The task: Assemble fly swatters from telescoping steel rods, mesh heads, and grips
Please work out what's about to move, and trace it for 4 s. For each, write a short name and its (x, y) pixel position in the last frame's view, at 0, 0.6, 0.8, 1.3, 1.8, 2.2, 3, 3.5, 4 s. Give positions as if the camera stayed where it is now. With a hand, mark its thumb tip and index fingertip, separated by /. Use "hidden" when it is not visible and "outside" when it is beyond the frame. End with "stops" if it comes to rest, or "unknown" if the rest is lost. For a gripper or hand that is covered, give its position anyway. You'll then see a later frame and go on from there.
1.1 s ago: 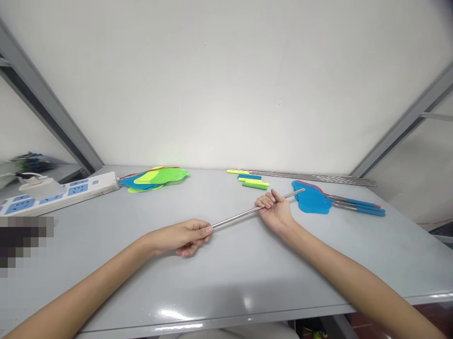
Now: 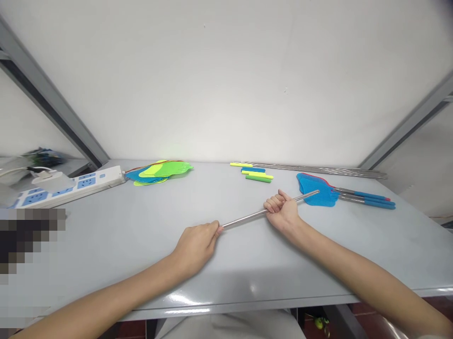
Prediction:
telescoping steel rod: (258, 213) (258, 215) (258, 215) (264, 211) (262, 208) (262, 205) stops
left hand: (221, 229)/(214, 241) (221, 228)/(214, 242) (221, 227)/(214, 242) (226, 230)/(215, 247) (229, 225)/(215, 241) (226, 223)/(222, 237) (222, 220)/(222, 227) stops
right hand: (278, 192)/(285, 205) (277, 193)/(283, 207) (276, 194)/(282, 208) (279, 187)/(287, 202) (278, 183)/(286, 195) (283, 181)/(291, 192) (286, 182)/(294, 191) (286, 184)/(294, 192) (284, 185)/(292, 193)

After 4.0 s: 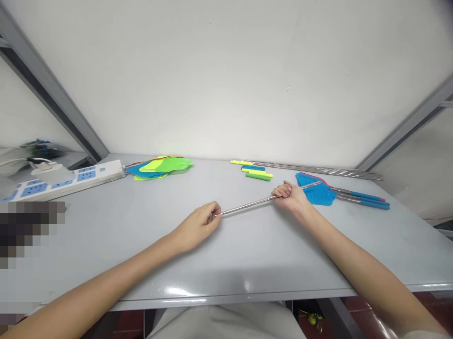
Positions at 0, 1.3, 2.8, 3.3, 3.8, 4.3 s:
telescoping steel rod: (264, 201) (260, 208) (261, 208) (266, 210) (270, 211) (267, 213)
left hand: (220, 215)/(220, 221) (214, 224)/(212, 232) (205, 233)/(218, 232) (232, 230)/(219, 252) (237, 233)/(225, 257) (238, 233)/(224, 256)
right hand: (283, 183)/(291, 192) (279, 192)/(284, 204) (275, 189)/(281, 204) (278, 182)/(285, 202) (281, 177)/(290, 200) (280, 178)/(289, 199)

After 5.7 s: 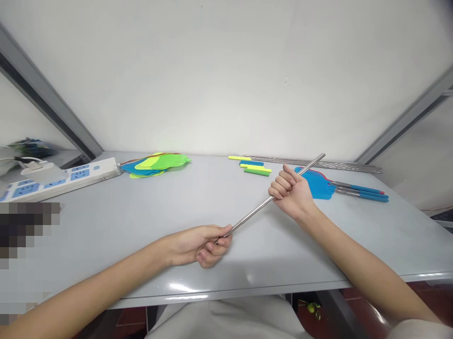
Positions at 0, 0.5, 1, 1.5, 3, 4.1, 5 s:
left hand: (232, 227)/(220, 245) (235, 232)/(224, 250) (236, 233)/(225, 253) (238, 235)/(226, 255) (235, 222)/(227, 244) (232, 223)/(226, 240) (233, 225)/(224, 241)
right hand: (285, 167)/(293, 185) (287, 164)/(295, 184) (289, 165)/(294, 186) (286, 168)/(291, 190) (281, 169)/(287, 188) (277, 173)/(285, 190) (274, 176)/(283, 192)

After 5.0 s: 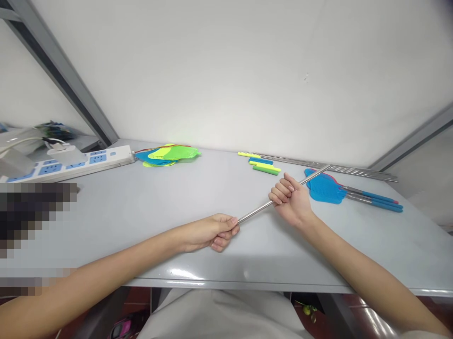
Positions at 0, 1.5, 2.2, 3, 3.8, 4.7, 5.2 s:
left hand: (241, 219)/(231, 234) (241, 232)/(229, 231) (239, 218)/(237, 235) (240, 220)/(236, 230) (239, 221)/(233, 231) (238, 223)/(229, 231) (237, 228)/(226, 233)
right hand: (285, 175)/(293, 191) (290, 178)/(293, 200) (284, 176)/(290, 193) (282, 176)/(289, 188) (306, 169)/(311, 176) (311, 168)/(319, 174) (313, 166)/(318, 177)

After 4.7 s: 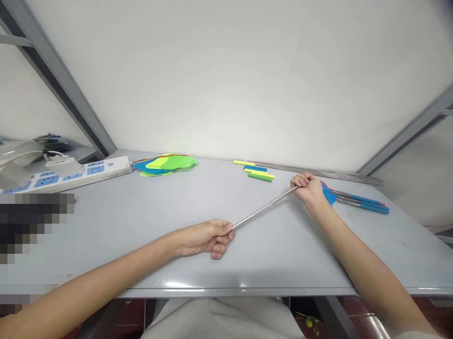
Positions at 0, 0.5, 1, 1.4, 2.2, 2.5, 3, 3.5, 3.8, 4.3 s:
telescoping steel rod: (263, 208) (262, 210) (261, 211) (261, 212) (261, 213) (261, 214) (257, 219) (243, 222) (240, 223) (238, 228)
left hand: (234, 229)/(226, 237) (233, 233)/(222, 239) (233, 235)/(220, 239) (232, 236)/(218, 238) (236, 234)/(230, 248) (237, 237)/(234, 252) (237, 239)/(233, 256) (236, 228)/(239, 239) stops
right hand: (302, 174)/(309, 180) (304, 172)/(309, 182) (303, 174)/(307, 184) (302, 175)/(305, 186) (297, 176)/(303, 184) (297, 176)/(303, 184) (292, 180)/(298, 186) (276, 185)/(281, 188) (275, 190)/(280, 193) (276, 193)/(281, 202)

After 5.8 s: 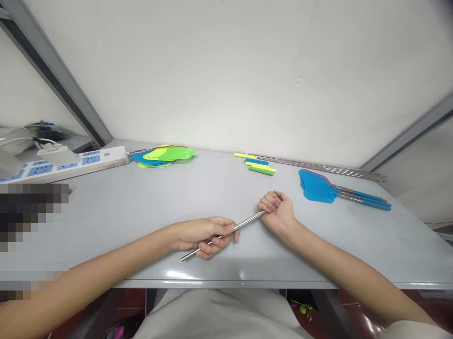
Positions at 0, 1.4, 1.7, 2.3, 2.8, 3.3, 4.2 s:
telescoping steel rod: (234, 228) (211, 192) (215, 197) (221, 214) (223, 218) (224, 218) (222, 208)
left hand: (237, 228)/(239, 242) (215, 196)/(211, 198) (218, 203)/(209, 202) (223, 216)/(205, 221) (224, 216)/(209, 226) (223, 217)/(211, 227) (219, 207)/(205, 211)
right hand: (274, 193)/(279, 203) (256, 187)/(253, 193) (252, 209)/(244, 214) (243, 221)/(250, 231) (243, 219)/(251, 228) (242, 220)/(250, 227) (243, 214)/(249, 224)

